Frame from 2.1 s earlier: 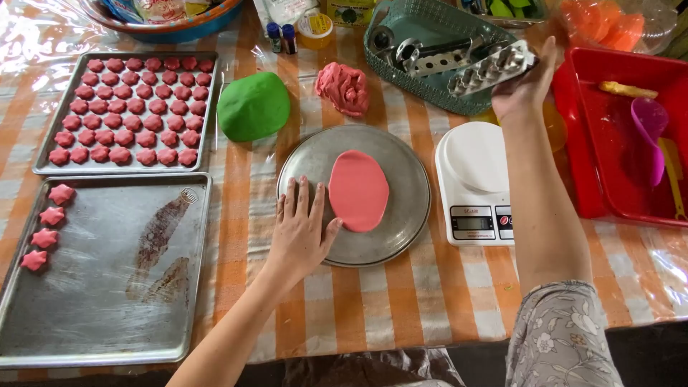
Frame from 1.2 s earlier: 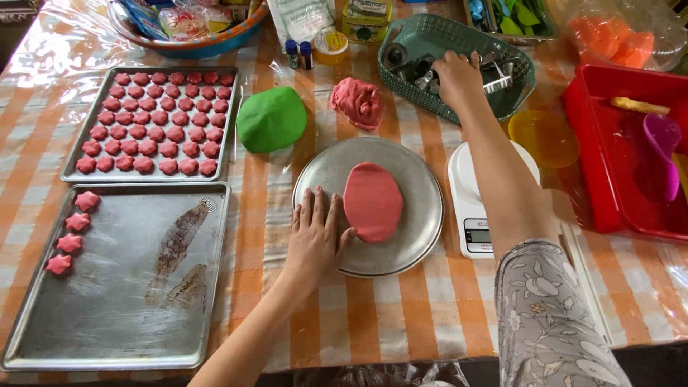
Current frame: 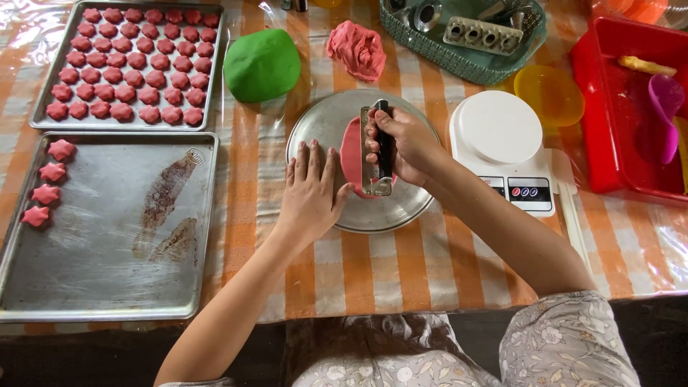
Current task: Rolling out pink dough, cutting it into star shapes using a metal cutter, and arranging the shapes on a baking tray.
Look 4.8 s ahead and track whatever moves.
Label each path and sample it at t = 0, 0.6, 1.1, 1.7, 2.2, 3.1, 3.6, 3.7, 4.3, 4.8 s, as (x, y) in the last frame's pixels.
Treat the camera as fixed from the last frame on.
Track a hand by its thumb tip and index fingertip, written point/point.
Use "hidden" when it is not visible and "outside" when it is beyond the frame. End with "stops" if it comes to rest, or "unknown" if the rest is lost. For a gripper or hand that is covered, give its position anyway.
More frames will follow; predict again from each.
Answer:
black-handled metal star cutter: (376, 148) (375, 150) (374, 150) (369, 145) (365, 142) (375, 165) (370, 156) stops
flattened pink dough sheet: (359, 156) (359, 156) (359, 156) (359, 156) (359, 156) (359, 156) (359, 156) (359, 156) (359, 156) (387, 155)
left hand: (352, 186)/(332, 151) (352, 186)/(333, 152) (352, 186)/(331, 150) (403, 121)/(412, 77) (434, 115)/(474, 88) (380, 151)/(376, 155) (381, 141)/(363, 163) (382, 141)/(363, 164) (377, 142)/(361, 171) (390, 94)/(370, 102)
right hand: (376, 112)/(369, 114) (371, 113)/(365, 116) (397, 98)/(394, 107) (341, 83)/(339, 85) (349, 76)/(342, 87) (351, 85)/(347, 88) (357, 94)/(347, 98) (359, 95)/(347, 96) (346, 67)/(363, 82) (397, 127)/(390, 130)

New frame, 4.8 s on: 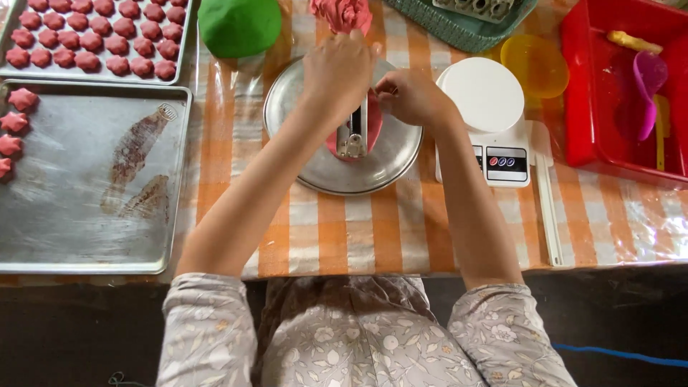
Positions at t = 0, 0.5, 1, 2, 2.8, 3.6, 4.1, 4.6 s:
flattened pink dough sheet: (372, 120) (375, 132) (395, 111) (340, 159) (340, 159) (333, 110) (327, 71) outside
left hand: (376, 56)/(356, 64) (357, 67)/(362, 62) (356, 70)/(363, 65) (369, 59)/(371, 67) (368, 48)/(368, 52) (328, 147)/(340, 91) (309, 62)/(320, 64) outside
right hand: (383, 93)/(376, 96) (374, 101)/(389, 104) (417, 82)/(403, 66) outside (381, 27)/(364, 3) (346, 78)/(336, 46) (350, 81)/(339, 33) (350, 81)/(343, 35)

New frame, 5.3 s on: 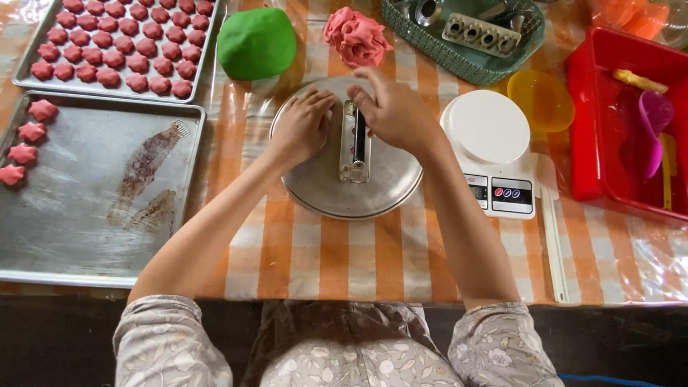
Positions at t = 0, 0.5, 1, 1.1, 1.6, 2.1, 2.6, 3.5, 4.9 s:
black-handled metal star cutter: (356, 142) (355, 139) (391, 109) (386, 116) (367, 132) (366, 120) (369, 122) (368, 128) (365, 109)
pink dough star: hidden hidden hidden hidden hidden hidden hidden (331, 140) (343, 77)
pink dough star: hidden hidden hidden hidden hidden hidden hidden (385, 160) (375, 177)
left hand: (327, 113)/(334, 105) (334, 119)/(339, 102) (330, 115)/(336, 98) (330, 115)/(336, 97) (333, 114)/(336, 93) (329, 115)/(333, 99) (295, 119)/(310, 81) (291, 109)/(306, 78) (348, 128)/(371, 111)
right hand: (349, 89)/(352, 74) (345, 119)/(336, 119) (394, 87)/(375, 88) (377, 103)/(358, 101) (343, 116)/(340, 121) (377, 130)/(359, 57) (384, 118)/(376, 120) (380, 124)/(378, 131) (378, 113)/(377, 120)

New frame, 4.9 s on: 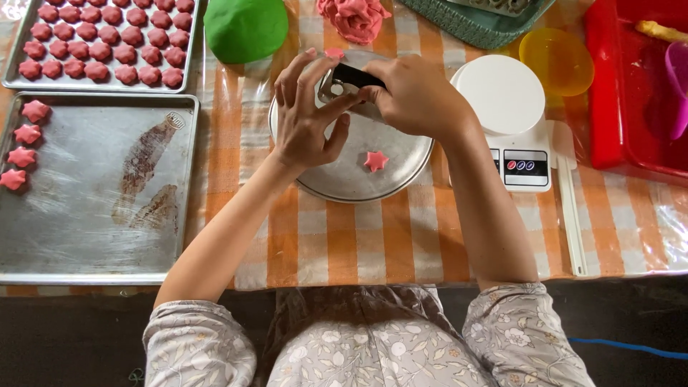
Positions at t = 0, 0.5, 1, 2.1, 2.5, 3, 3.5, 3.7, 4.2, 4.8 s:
black-handled metal star cutter: (360, 88) (361, 88) (359, 92) (358, 68) (358, 66) (382, 59) (400, 60) (400, 46) (376, 47) (333, 69)
left hand: (342, 110)/(366, 90) (322, 108)/(326, 94) (318, 102)/(318, 87) (316, 95)/(324, 83) (304, 90)/(316, 66) (303, 93)/(317, 65) (301, 97)/(317, 65) (301, 97)/(316, 65) (296, 97)/(311, 63) (356, 109)/(361, 92)
right hand: (373, 92)/(374, 99) (365, 94)/(366, 98) (367, 96)/(368, 102) (375, 64)/(359, 60) (368, 68)/(353, 48) (400, 31)/(379, 34) (416, 13)/(411, 42) (418, 7)/(423, 34) (392, 34)/(377, 11) (353, 72)/(332, 49)

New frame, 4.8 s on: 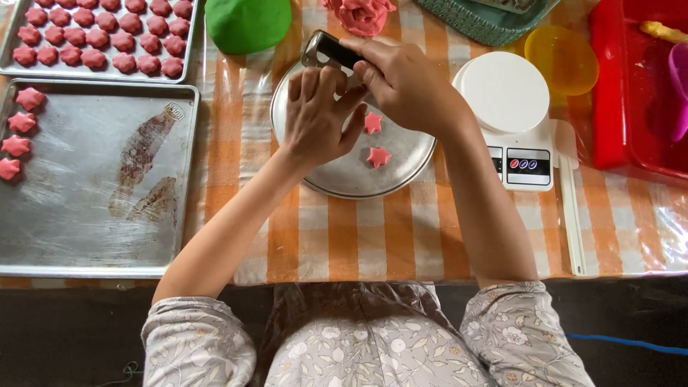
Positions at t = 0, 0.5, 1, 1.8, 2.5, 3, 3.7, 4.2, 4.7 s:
black-handled metal star cutter: (340, 60) (328, 51) (322, 51) (425, 21) outside stops
pink dough star: hidden hidden hidden (343, 107) (344, 101) (214, 110) (7, 194) stops
left hand: (361, 103)/(367, 86) (358, 97)/(354, 81) (355, 98)/(346, 87) (321, 92)/(335, 77) (342, 100)/(352, 86) (219, 119)/(219, 90) (3, 180)/outside outside (21, 139)/(15, 122)
right hand: (360, 64)/(339, 39) (348, 70)/(326, 38) (340, 72)/(326, 37) unknown

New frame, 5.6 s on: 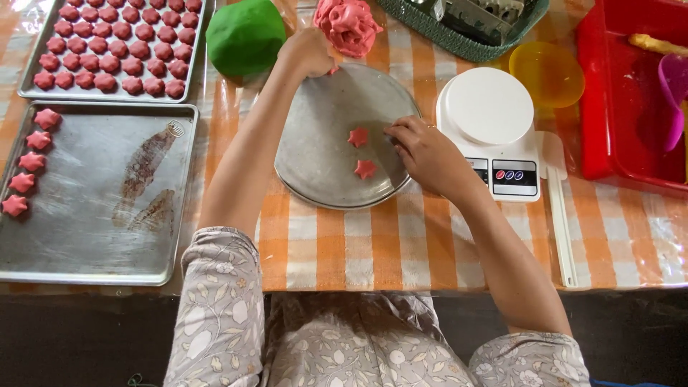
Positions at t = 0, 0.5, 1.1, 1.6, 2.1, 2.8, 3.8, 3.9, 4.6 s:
pink dough star: (332, 67) (298, 82) outside (12, 217) stops
pink dough star: (358, 137) (358, 137) (358, 137) (358, 137) (358, 137) (362, 136) outside outside (9, 244)
left hand: (319, 62)/(315, 59) (298, 85)/(300, 83) outside outside (80, 141)/(83, 127) (357, 129)/(375, 134) outside outside outside

